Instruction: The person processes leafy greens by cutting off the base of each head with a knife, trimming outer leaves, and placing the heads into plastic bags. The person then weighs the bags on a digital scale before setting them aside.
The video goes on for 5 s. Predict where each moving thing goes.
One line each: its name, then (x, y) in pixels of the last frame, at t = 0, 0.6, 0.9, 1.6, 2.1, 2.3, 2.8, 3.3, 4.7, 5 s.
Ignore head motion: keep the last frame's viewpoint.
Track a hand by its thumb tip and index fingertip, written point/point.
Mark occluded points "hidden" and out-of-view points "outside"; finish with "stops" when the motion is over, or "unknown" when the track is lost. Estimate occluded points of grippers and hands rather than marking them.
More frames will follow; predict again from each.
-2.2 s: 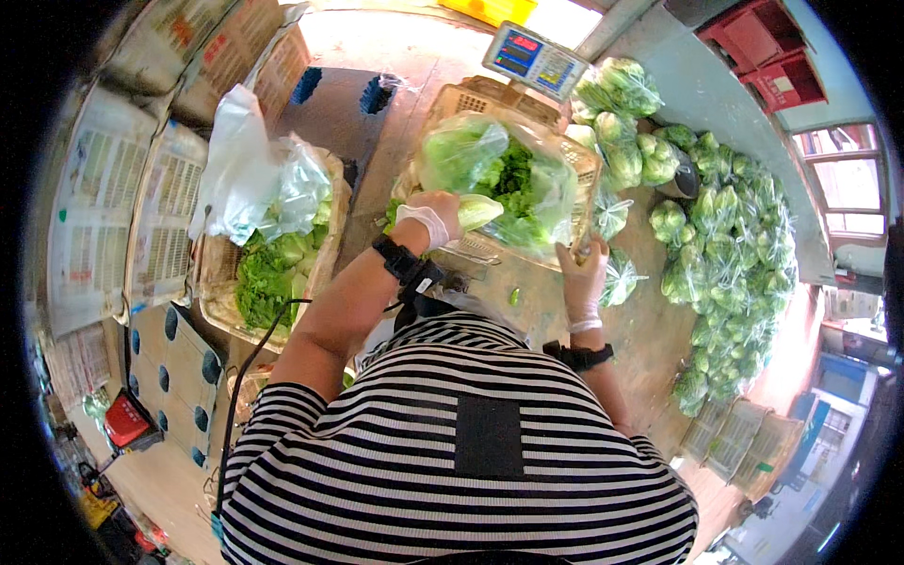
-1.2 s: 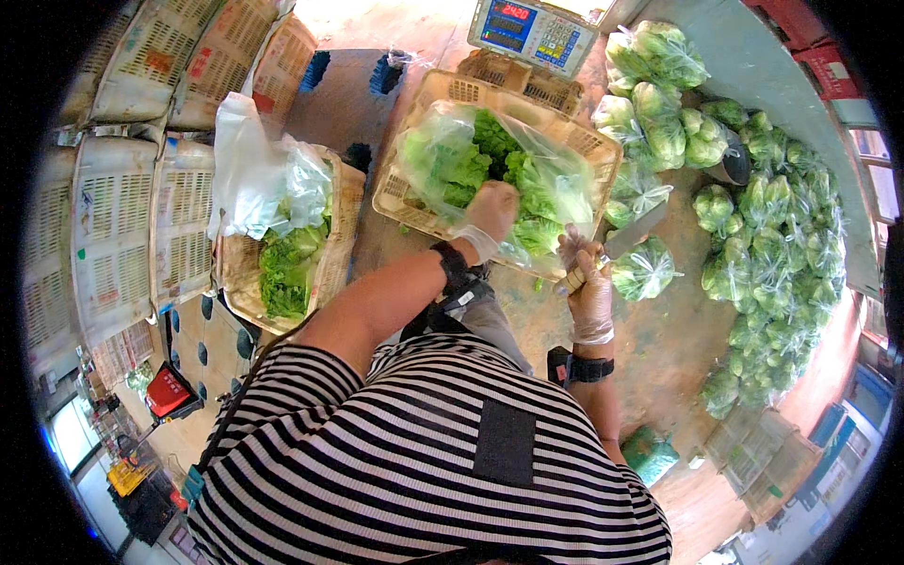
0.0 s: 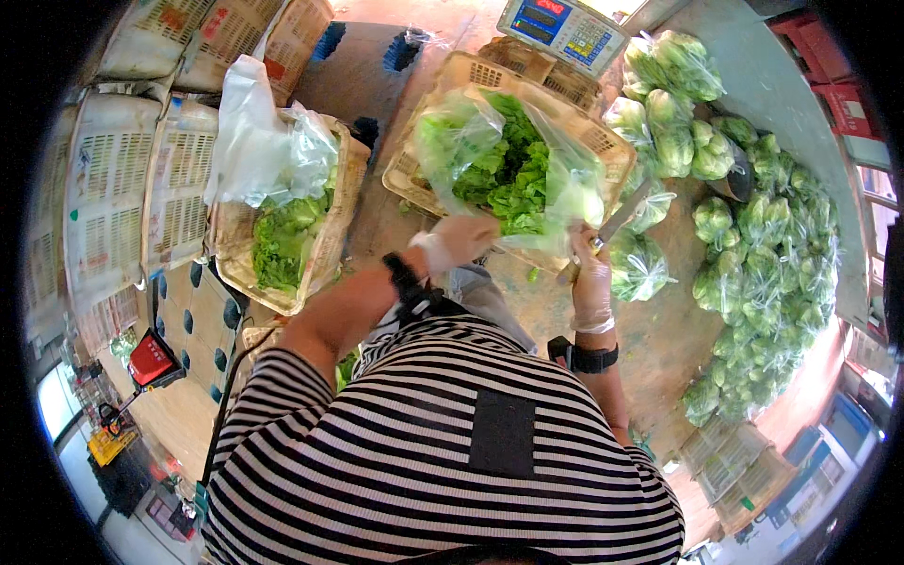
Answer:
knife with wooden handle: (617, 220) (633, 196) (502, 176) (402, 258) (420, 238) (528, 260) (497, 228) (476, 127) (494, 72) (477, 79)
slender lettuce head: hidden hidden hidden (317, 252) (355, 226) (471, 205) (515, 142) (515, 142) hidden hidden
clear bag of lettuce: (508, 169) (504, 161) (496, 158) (496, 158) (496, 158) (496, 158) (496, 158) (511, 154) (514, 136) (515, 146)
left hand: (482, 243)/(483, 236) (338, 347)/(344, 351) (333, 330)/(338, 331) (329, 261)/(324, 262) (346, 256)/(353, 238) (454, 230)/(461, 212) (482, 272)/(503, 254) (472, 145)/(469, 129) (482, 107)/(503, 128) (479, 102)/(494, 122)
right hand: (577, 236)/(578, 229) (575, 203)/(575, 194) (467, 215)/(469, 217) (400, 278)/(407, 281) (402, 242)/(410, 239) (497, 270)/(503, 269) (492, 234)/(497, 218) (532, 204)/(570, 200) (479, 122)/(477, 105) (518, 154)/(516, 154)

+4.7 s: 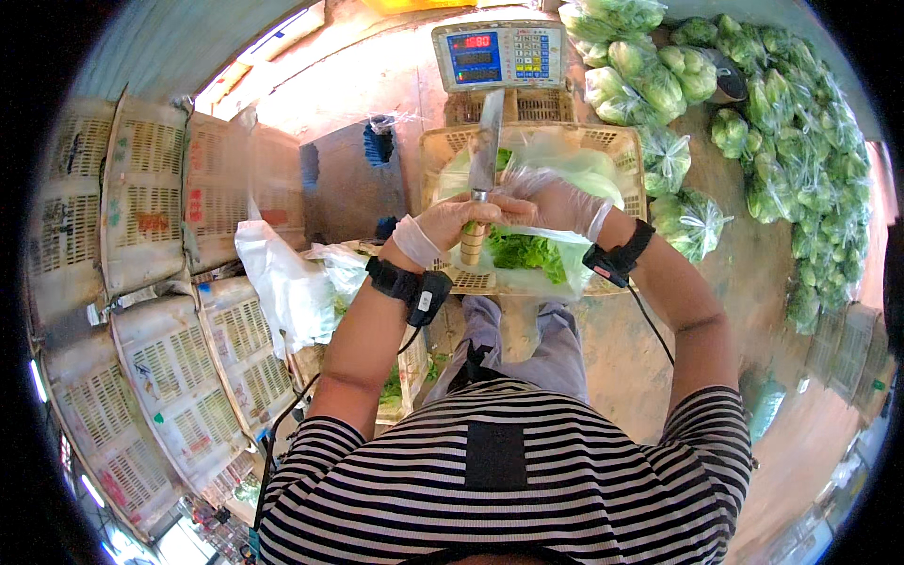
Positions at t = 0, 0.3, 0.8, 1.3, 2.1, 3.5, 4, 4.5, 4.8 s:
knife with wooden handle: (483, 167) (468, 167) (431, 169) (520, 149) (482, 205) (346, 280) (407, 367) (425, 436) (432, 422)
clear bag of lettuce: (534, 212) (538, 210) (531, 207) (560, 204) (526, 213) (703, 337) (754, 285) (709, 184) (699, 184)
left hand: (493, 212)/(521, 215) (483, 190)/(507, 199) (454, 199)/(468, 207) (539, 179)/(562, 175) (501, 225)/(516, 223) (367, 285)/(374, 290) (427, 360)/(433, 361) (441, 433)/(445, 433) (454, 422)/(461, 415)
right hand: (497, 218)/(484, 198) (545, 220)/(542, 217) (596, 224)/(594, 230) (543, 239)/(535, 213) (580, 166)/(582, 155) (869, 372)/(841, 391) (755, 233)/(742, 243) (705, 202)/(703, 203) (632, 278)/(629, 287)

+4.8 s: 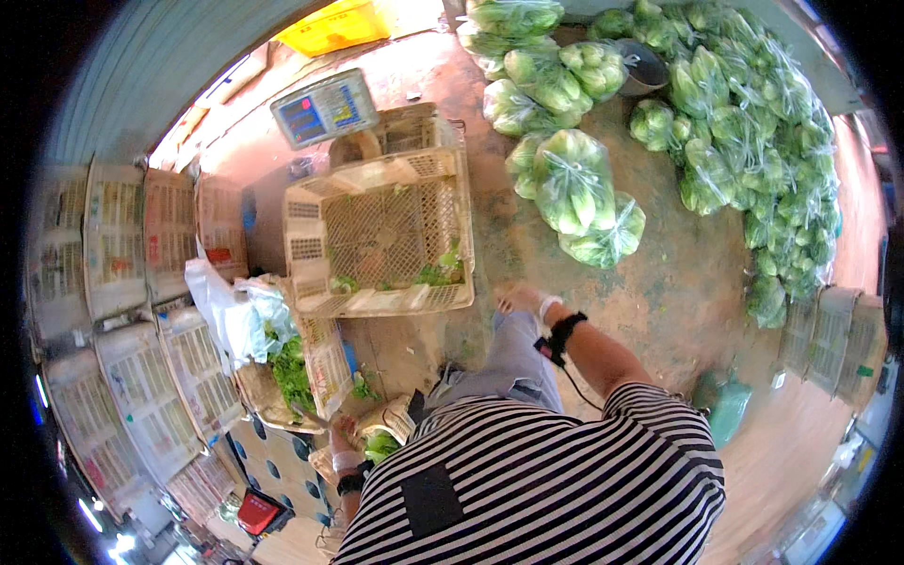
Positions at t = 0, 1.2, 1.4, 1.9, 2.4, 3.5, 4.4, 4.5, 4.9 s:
knife with wooden handle: (319, 421) (259, 271) (254, 256) (223, 288) (192, 358) (206, 359) (204, 369) stops
empty clear plastic bag: hidden (256, 318) (265, 311) (229, 341) (219, 418) (235, 433) stops
left hand: (337, 422)/(346, 417) (300, 404)/(308, 396) (298, 411)/(307, 405) (259, 398)/(264, 390) (216, 394)/(221, 389) (217, 404)/(218, 394) (255, 431)/(260, 429) (252, 424)/(260, 426) (257, 419)/(261, 421)
right hand: (495, 290)/(496, 299) (269, 292)/(278, 287) (264, 280)/(271, 267) (239, 313)/(240, 309) (215, 384)/(216, 378) (224, 375)/(224, 364) (220, 374)/(219, 373) stops

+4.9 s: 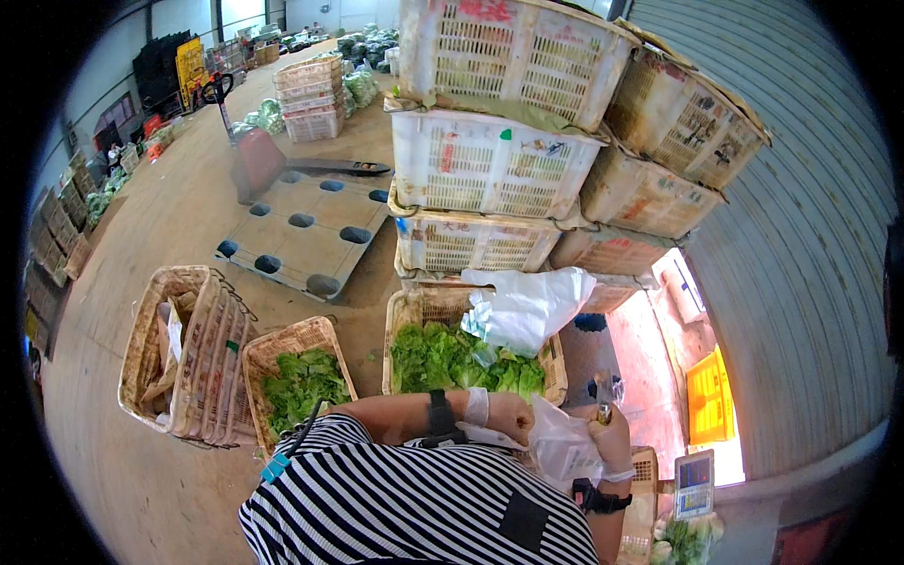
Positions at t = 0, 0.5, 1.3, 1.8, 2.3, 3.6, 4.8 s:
knife with wooden handle: (603, 398) (599, 392) (589, 381) (577, 375) (628, 389) (661, 415) hidden
empty clear plastic bag: (559, 444) (554, 436) (529, 412) (518, 402) (545, 391) (551, 371) (515, 378)
left hand: (528, 439)/(514, 432) (525, 432)/(518, 429) (546, 393)/(538, 400) (549, 392)/(548, 395) (522, 393)/(529, 388) (494, 353)/(490, 353) (463, 301)/(471, 300)
right hand: (592, 422)/(594, 419) (590, 417)/(592, 413) (567, 400)/(572, 401) (546, 399)/(553, 401) (594, 393)/(598, 396) (630, 410)/(633, 406) (610, 442)/(615, 439)

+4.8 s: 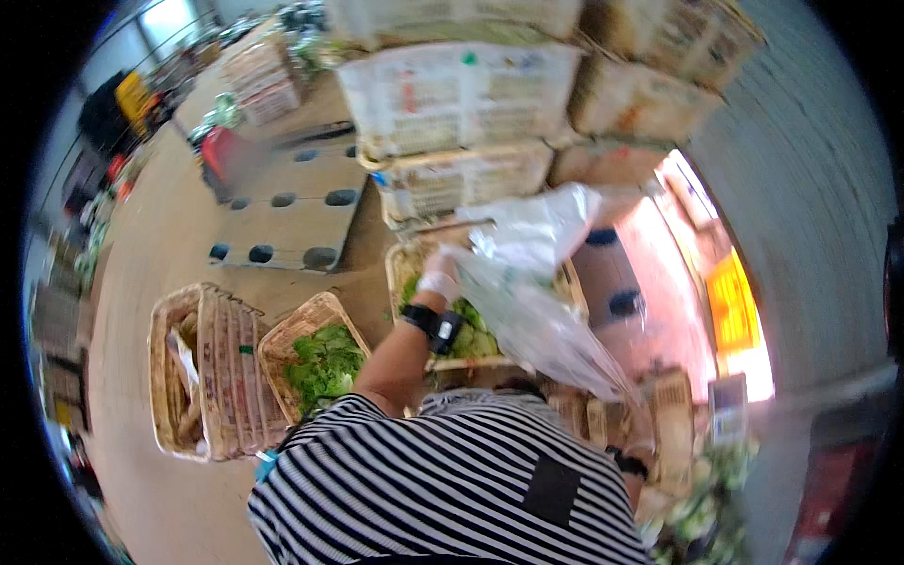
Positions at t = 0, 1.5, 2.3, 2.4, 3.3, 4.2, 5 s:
knife with wooden handle: hidden (708, 554) (711, 509) (713, 511) (655, 382) (663, 397) (563, 382)
empty clear plastic bag: (537, 325) (675, 471) (669, 460) (672, 461) (657, 452) (659, 447) (648, 417)
left hand: (469, 249)/(478, 246) (635, 425)/(636, 425) (677, 396)/(665, 380) (678, 399)/(667, 376) (646, 403)/(651, 402) (642, 414)/(649, 410) (509, 366)/(507, 361)
right hand: (645, 380)/(650, 375) (689, 548)/(696, 551) (694, 503)/(695, 513) (699, 501)/(701, 513) (666, 446)/(669, 446) (645, 446)/(651, 443) (564, 390)/(563, 385)

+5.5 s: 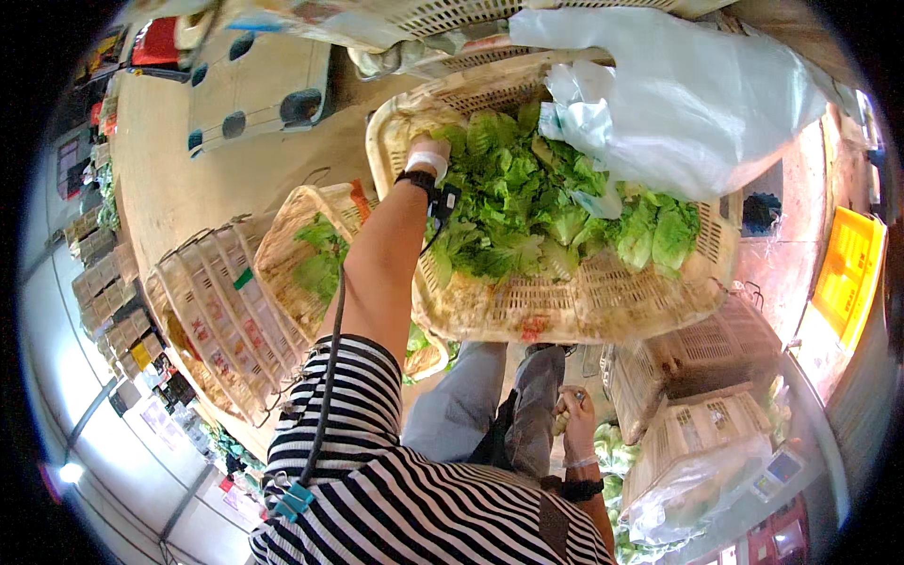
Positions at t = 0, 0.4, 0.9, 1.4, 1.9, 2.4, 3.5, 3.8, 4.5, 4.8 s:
knife with wooden handle: (572, 407) (560, 394) (567, 388) (570, 393) (620, 448) outside (295, 526) (299, 490) (260, 510) (230, 487)
large leafy lettuce head: (452, 153) (458, 157) (443, 154) (448, 152) (436, 381) (416, 541) (322, 534) (314, 535) (304, 531) (303, 539)
left hand: (439, 157)/(434, 149) (453, 142)/(453, 134) (449, 138)/(420, 130) (464, 179)/(433, 147) (355, 393)/(325, 310) (376, 539)/(403, 515) (320, 536)/(297, 502) (316, 541)/(296, 506) (303, 538)/(284, 497) (315, 547)/(283, 513)
right hand: (568, 391)/(564, 393) (560, 377)/(556, 380) (567, 370)/(561, 370) (569, 370)/(569, 367) (627, 436)/(624, 434) outside/(513, 560) (305, 535)/(295, 534) (313, 504)/(305, 499) (280, 529)/(271, 511) (257, 507)/(247, 488)

